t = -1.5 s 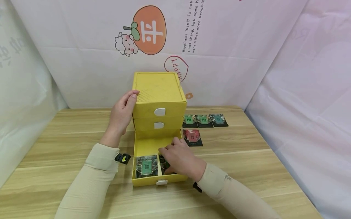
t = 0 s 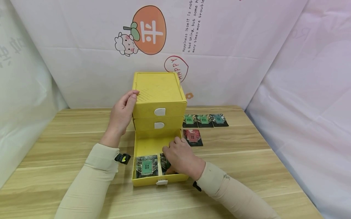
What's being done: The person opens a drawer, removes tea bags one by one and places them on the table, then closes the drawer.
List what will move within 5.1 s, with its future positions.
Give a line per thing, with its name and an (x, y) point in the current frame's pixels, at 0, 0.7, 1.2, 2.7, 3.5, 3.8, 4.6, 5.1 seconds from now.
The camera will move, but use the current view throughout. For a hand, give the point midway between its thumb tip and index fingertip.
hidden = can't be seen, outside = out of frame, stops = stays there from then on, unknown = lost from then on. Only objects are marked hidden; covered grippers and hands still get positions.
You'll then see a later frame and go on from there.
green and black tea bag: (167, 164) (168, 162) (168, 156) (191, 124) (208, 120) (210, 123) (210, 133) (210, 137)
right hand: (172, 167) (169, 158) (169, 152) (197, 123) (217, 120) (218, 122) (218, 130) (219, 136)

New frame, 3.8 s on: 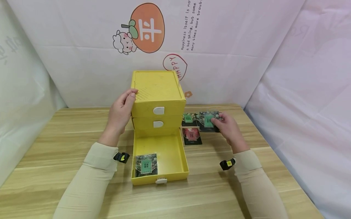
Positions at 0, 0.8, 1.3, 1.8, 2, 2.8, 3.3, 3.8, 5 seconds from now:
green and black tea bag: (210, 121) (210, 132) (209, 135) (209, 136) (209, 135) (209, 135) (209, 135) (209, 136) hidden
right hand: (217, 120) (218, 128) (219, 134) (219, 135) (219, 136) (219, 136) (219, 136) (219, 135) (200, 121)

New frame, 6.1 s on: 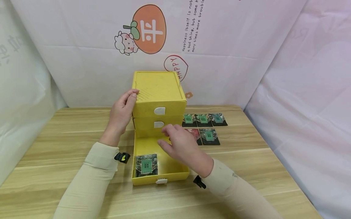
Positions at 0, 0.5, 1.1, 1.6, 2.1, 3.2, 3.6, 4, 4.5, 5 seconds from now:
green and black tea bag: (146, 165) (146, 165) (146, 165) (146, 166) (146, 165) (147, 166) (147, 165) (146, 165) (147, 164) (155, 151)
right hand: (164, 138) (156, 142) (154, 147) (153, 154) (152, 155) (151, 161) (152, 161) (153, 165) (154, 163) (162, 150)

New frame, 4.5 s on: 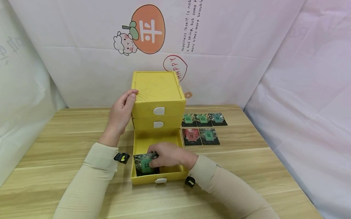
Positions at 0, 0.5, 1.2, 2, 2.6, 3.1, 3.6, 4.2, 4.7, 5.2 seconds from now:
green and black tea bag: (146, 164) (154, 151) (170, 137) (195, 123) (208, 117) (214, 118) (218, 120) (221, 123) (223, 127) (225, 130)
right hand: (153, 163) (162, 150) (181, 137) (202, 122) (213, 116) (219, 116) (224, 116) (227, 119) (231, 122) (234, 126)

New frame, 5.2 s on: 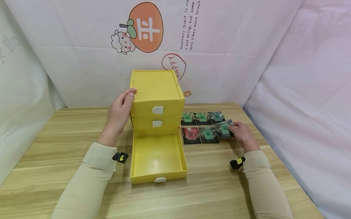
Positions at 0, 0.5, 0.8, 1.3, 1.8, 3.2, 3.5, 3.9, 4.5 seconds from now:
right hand: (233, 124) (233, 130) (233, 131) (233, 133) (234, 136) (232, 122) (224, 116) (215, 114) (201, 120)

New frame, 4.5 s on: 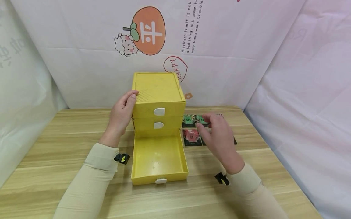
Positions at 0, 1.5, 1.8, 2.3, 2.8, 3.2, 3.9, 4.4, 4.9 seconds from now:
right hand: (202, 122) (173, 145) (168, 150) (162, 158) (158, 165) (155, 171) (154, 179) (154, 181) (155, 183)

